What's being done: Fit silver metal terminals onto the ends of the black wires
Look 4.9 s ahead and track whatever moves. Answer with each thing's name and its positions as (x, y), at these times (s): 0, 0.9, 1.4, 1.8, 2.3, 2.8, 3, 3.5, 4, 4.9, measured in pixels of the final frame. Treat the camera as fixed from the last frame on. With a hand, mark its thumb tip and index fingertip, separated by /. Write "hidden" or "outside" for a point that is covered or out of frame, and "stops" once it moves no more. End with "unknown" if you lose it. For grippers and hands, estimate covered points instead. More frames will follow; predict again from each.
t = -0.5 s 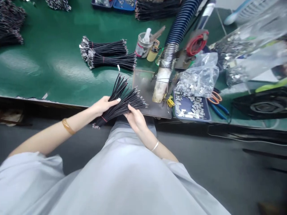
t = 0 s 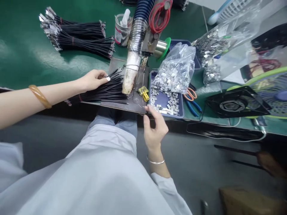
silver metal terminal: hidden hidden hidden (146, 107) (132, 105) (131, 105) (139, 101) (136, 103) (132, 105) (134, 100)
thin silver solder wire: (144, 96) (165, 99) (156, 98) (149, 98) (139, 97) (138, 97) (138, 96) (143, 94) (135, 110) (142, 91)
left hand: (112, 81)/(107, 83) (124, 100)/(125, 103) (128, 110)/(127, 112) (130, 108)/(129, 108) (130, 108)/(129, 112) (129, 108)/(129, 112) (131, 108)/(129, 109) (132, 105)/(129, 108) (134, 107)/(130, 110) (134, 102)/(133, 104)
right hand: (141, 114)/(140, 106) (166, 100)/(166, 100) (154, 100)/(157, 101) (148, 104)/(149, 108) (132, 108)/(131, 109) (133, 109)/(131, 110) (143, 106)/(138, 105) (139, 108)/(137, 109) (132, 111)/(132, 112) (135, 105)/(135, 109)

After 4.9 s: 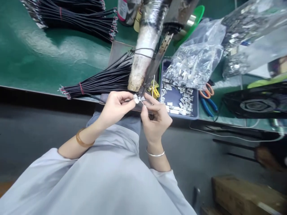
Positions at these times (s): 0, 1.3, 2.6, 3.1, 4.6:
silver metal terminal: (142, 99) (143, 98) (140, 108) (141, 106) (136, 119)
thin silver solder wire: (153, 87) (155, 87) (148, 95) (153, 97) (173, 95)
left hand: (143, 101)/(140, 103) (139, 102)/(140, 106) (135, 110)/(133, 114) (135, 108)/(136, 112) (131, 119)/(132, 124)
right hand: (143, 105)/(143, 110) (143, 104)/(143, 107) (145, 108)/(145, 111) (159, 106)/(157, 109) (180, 114)/(185, 110)

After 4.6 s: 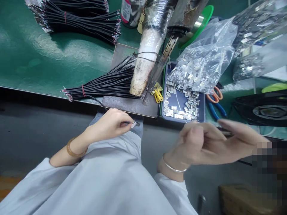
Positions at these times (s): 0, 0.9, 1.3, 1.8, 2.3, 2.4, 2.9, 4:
silver metal terminal: (137, 124) (133, 130) (133, 130) (133, 130) (133, 130) (133, 130) hidden hidden
silver metal terminal: hidden hidden (165, 108) (141, 108) (142, 109) (141, 108) (141, 107) (143, 105)
thin silver solder wire: (178, 100) (186, 93) (160, 99) hidden hidden hidden hidden (158, 93)
left hand: (133, 123)/(134, 128) (133, 109)/(133, 111) (137, 111)/(136, 114) (140, 112)/(137, 116) (137, 113)/(138, 118) (136, 113)/(139, 118) (136, 114)/(136, 116) (141, 107)/(142, 111)
right hand: (185, 120)/(190, 116) (184, 102)/(186, 105) (167, 108)/(168, 113) (143, 111)/(141, 112) (144, 113)/(142, 115) (142, 113)/(142, 115) (141, 113)/(139, 115) (144, 113)/(144, 116)

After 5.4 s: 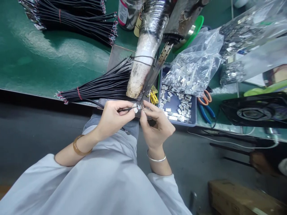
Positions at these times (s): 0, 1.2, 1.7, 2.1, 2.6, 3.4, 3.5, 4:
silver metal terminal: (140, 106) (143, 110) (142, 107) (142, 105) (143, 111) (141, 112) (141, 113) (141, 108)
thin silver solder wire: (150, 97) (145, 102) (148, 98) (149, 96) (147, 101) (147, 103) (153, 103) (153, 95)
left hand: (136, 110)/(138, 113) (136, 112)/(138, 115) (135, 110)/(138, 114) (135, 108)/(137, 111) (138, 112)/(139, 117) (133, 112)/(134, 118) (132, 112)/(134, 117) (133, 108)/(135, 113)
right hand: (141, 111)/(141, 114) (146, 109)/(147, 112) (142, 111)/(142, 114) (141, 108)/(141, 111) (146, 109)/(148, 113) (142, 115)/(141, 118) (151, 116)/(151, 115) (141, 111)/(141, 115)

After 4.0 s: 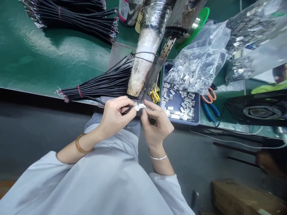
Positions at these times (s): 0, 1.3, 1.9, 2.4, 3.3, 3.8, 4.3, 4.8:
silver metal terminal: (142, 106) (132, 114) (125, 133) (125, 133) (125, 133) (125, 133) (125, 133) hidden
silver metal terminal: hidden hidden hidden (155, 108) (142, 112) (146, 107) (144, 103) (143, 102)
thin silver solder wire: (155, 93) (178, 95) (166, 97) (156, 98) (150, 101) (150, 98) (152, 94) (149, 94)
left hand: (134, 107)/(136, 112) (131, 116)/(130, 118) (131, 107)/(131, 109) (134, 110)/(133, 113) (139, 112)/(136, 112) (137, 110)/(138, 114) (137, 107)/(137, 111) (137, 105)/(138, 108)
right hand: (142, 110)/(142, 113) (181, 119)/(181, 119) (168, 101)/(172, 103) (160, 107)/(161, 113) (145, 116)/(146, 119) (150, 113)/(151, 114) (142, 112)/(142, 117) (141, 110)/(140, 117)

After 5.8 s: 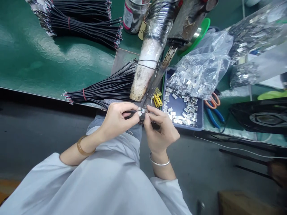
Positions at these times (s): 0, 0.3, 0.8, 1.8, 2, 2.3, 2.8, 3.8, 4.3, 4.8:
silver metal terminal: (144, 110) (144, 110) (144, 109) (142, 114) (141, 117) (145, 115) (144, 107) (146, 106) (144, 109) (138, 123)
thin silver solder wire: (151, 102) (149, 101) (152, 99) (148, 107) (148, 107) (164, 106) (154, 99) (155, 96) (156, 97) hidden
left hand: (139, 113)/(141, 116) (138, 113)/(140, 118) (139, 111)/(141, 115) (135, 118)/(136, 124) (136, 120)/(137, 125) (139, 116)/(138, 121) (139, 111)/(140, 115) (139, 110)/(140, 114) (138, 112)/(138, 115) (133, 121)/(131, 127)
right hand: (145, 114)/(145, 117) (145, 113)/(143, 116) (143, 113)/(143, 117) (144, 119)/(144, 117) (140, 118)/(139, 121) (176, 122)/(178, 120) (145, 112)/(143, 116) (147, 112)/(147, 116) (146, 115)/(145, 119) unknown

